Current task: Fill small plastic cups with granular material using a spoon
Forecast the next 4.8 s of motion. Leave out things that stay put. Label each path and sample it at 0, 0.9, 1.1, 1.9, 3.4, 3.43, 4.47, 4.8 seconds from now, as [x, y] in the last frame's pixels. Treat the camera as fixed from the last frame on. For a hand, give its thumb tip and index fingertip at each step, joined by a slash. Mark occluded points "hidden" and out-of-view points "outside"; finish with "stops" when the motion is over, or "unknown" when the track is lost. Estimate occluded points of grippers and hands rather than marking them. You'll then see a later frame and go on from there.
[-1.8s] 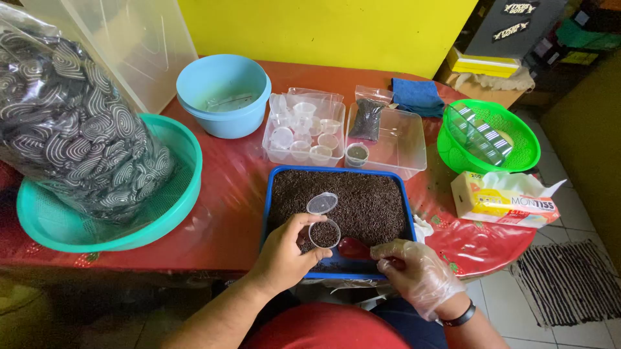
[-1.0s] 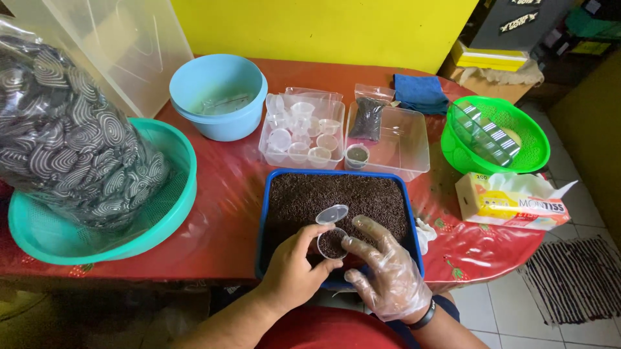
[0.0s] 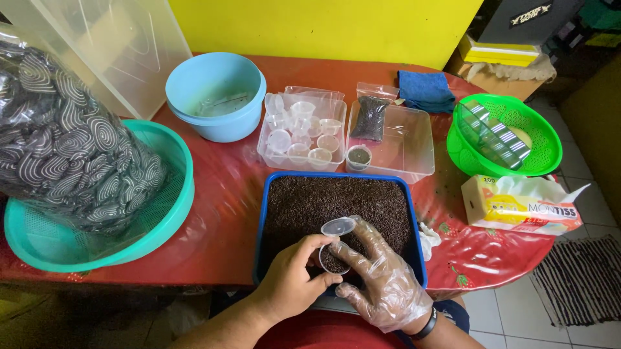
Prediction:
small clear plastic cup with hinged lid: [335, 258] [329, 251] [327, 250] [320, 245] stops
red plastic spoon: hidden [362, 264] [365, 265] [363, 265] [355, 263] [356, 263] [371, 241] [373, 238]
left hand: [339, 278]/[333, 240] [333, 271]/[327, 237] [332, 270]/[325, 236] [325, 263]/[318, 232] [325, 261]/[316, 230] [325, 261]/[316, 231] [327, 265]/[320, 232] [328, 266]/[320, 233]
right hand: [340, 290]/[334, 243] [371, 269]/[365, 256] [387, 274]/[383, 260] [384, 274]/[387, 270] [356, 261]/[352, 259] [356, 260]/[353, 259] [386, 253]/[386, 256] [389, 253]/[385, 254]

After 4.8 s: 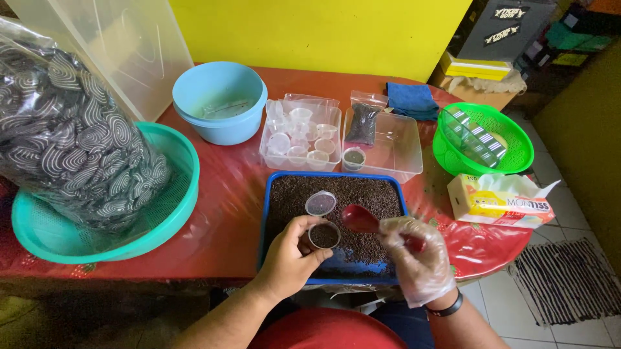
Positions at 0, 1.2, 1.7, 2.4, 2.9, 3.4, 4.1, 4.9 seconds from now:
red plastic spoon: [373, 224] [371, 228] [372, 232] [354, 248] [359, 227] [358, 254] [361, 234] [368, 237]
right hand: [387, 236]/[384, 238] [384, 234]/[382, 233] [381, 237]/[379, 241] [353, 248]/[350, 245] [373, 242]/[370, 240] [363, 252]/[360, 251] [367, 236]/[366, 232] [379, 239]/[377, 245]

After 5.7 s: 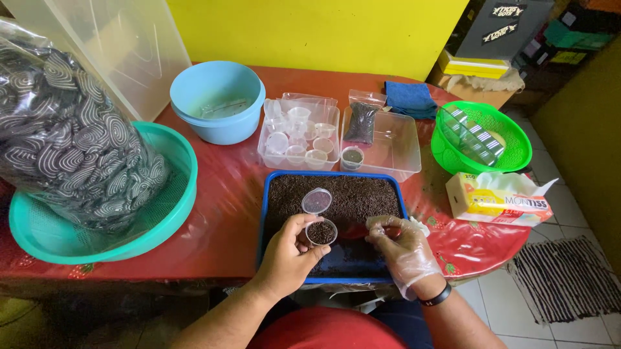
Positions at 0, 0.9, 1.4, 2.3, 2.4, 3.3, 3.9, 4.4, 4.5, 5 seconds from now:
small clear plastic cup with hinged lid: [321, 232] [321, 232] [322, 233] [321, 233] [322, 234] [326, 239] [329, 235] [338, 233] [338, 234] [339, 238]
red plastic spoon: [363, 232] [369, 225] [358, 242] [357, 226] [356, 226] [361, 254] hidden hidden hidden hidden
left hand: [326, 250]/[319, 221] [326, 250]/[319, 222] [326, 250]/[319, 221] [328, 251]/[317, 220] [328, 251]/[317, 221] [330, 258]/[325, 226] [335, 254]/[327, 221] [344, 251]/[334, 219] stops
right hand: [371, 230]/[367, 227] [380, 232]/[378, 230] [364, 244]/[362, 240] [369, 241]/[369, 241] [370, 241]/[368, 241] [375, 263]/[366, 253] [350, 264]/[342, 231] [351, 256]/[345, 222] [351, 255]/[345, 221] [350, 256]/[341, 215]

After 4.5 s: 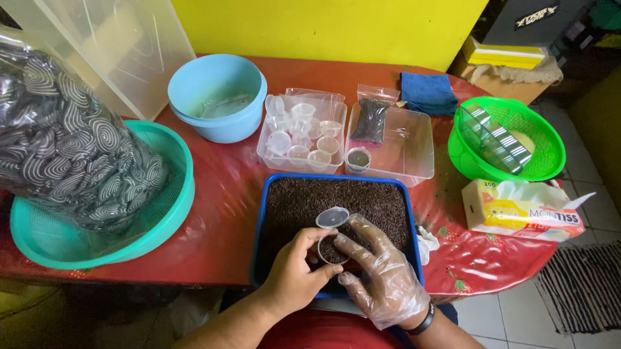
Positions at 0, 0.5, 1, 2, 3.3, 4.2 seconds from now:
right hand: [344, 277]/[339, 239] [341, 279]/[335, 233] [338, 283]/[332, 236] [342, 293]/[332, 246] [353, 281]/[344, 237] [346, 293]/[334, 254]

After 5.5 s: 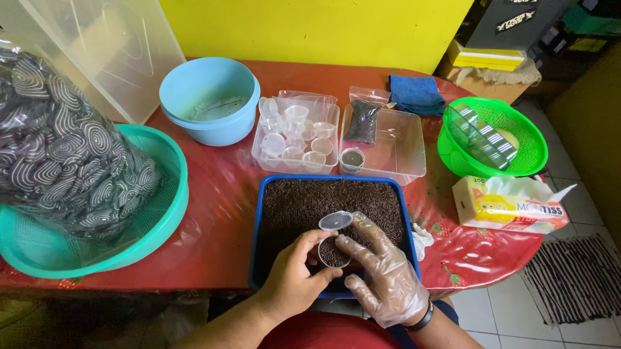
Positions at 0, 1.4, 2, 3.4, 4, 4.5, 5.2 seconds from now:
small clear plastic cup with hinged lid: [335, 251] [335, 250] [335, 251] [335, 252] [338, 256] [340, 260] [340, 266]
left hand: [340, 271]/[331, 234] [339, 270]/[330, 234] [339, 272]/[331, 234] [340, 272]/[334, 235] [341, 274]/[335, 241] [341, 270]/[337, 249] [347, 276]/[335, 259]
right hand: [350, 280]/[341, 240] [354, 290]/[338, 254] [350, 295]/[335, 255] [364, 281]/[355, 233] [350, 284]/[346, 255] [346, 273]/[350, 247] [350, 278]/[349, 250]

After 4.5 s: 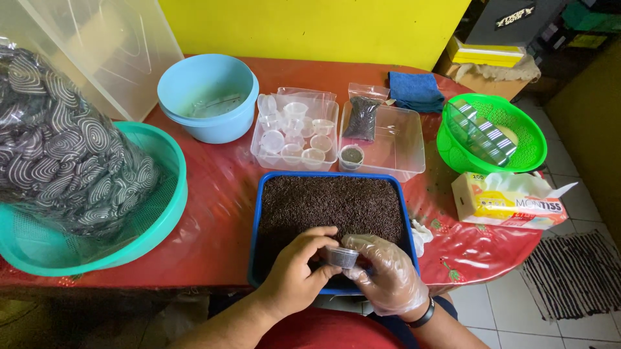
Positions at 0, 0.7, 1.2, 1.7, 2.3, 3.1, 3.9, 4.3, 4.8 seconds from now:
small clear plastic cup with hinged lid: [340, 257] [340, 263] [344, 265] [345, 266] [356, 223] [351, 151] stops
small clear plastic cup with hinged lid: [270, 115] [270, 115] [270, 115] [270, 115] [270, 115] [270, 115] [270, 115] [272, 109] [277, 105]
left hand: [340, 266]/[336, 245] [347, 273]/[334, 255] [346, 274]/[340, 251] [348, 273]/[340, 253] [341, 225]/[349, 212] [276, 168]/[276, 157] [268, 154]/[260, 140] [298, 132]/[293, 108] [300, 129]/[292, 117]
right hand: [346, 269]/[349, 244] [349, 274]/[348, 246] [349, 276]/[346, 249] [352, 276]/[349, 251] [350, 237]/[356, 222] [346, 152]/[352, 152] [421, 199]/[422, 193] [413, 232]/[411, 211] [416, 231]/[406, 218]

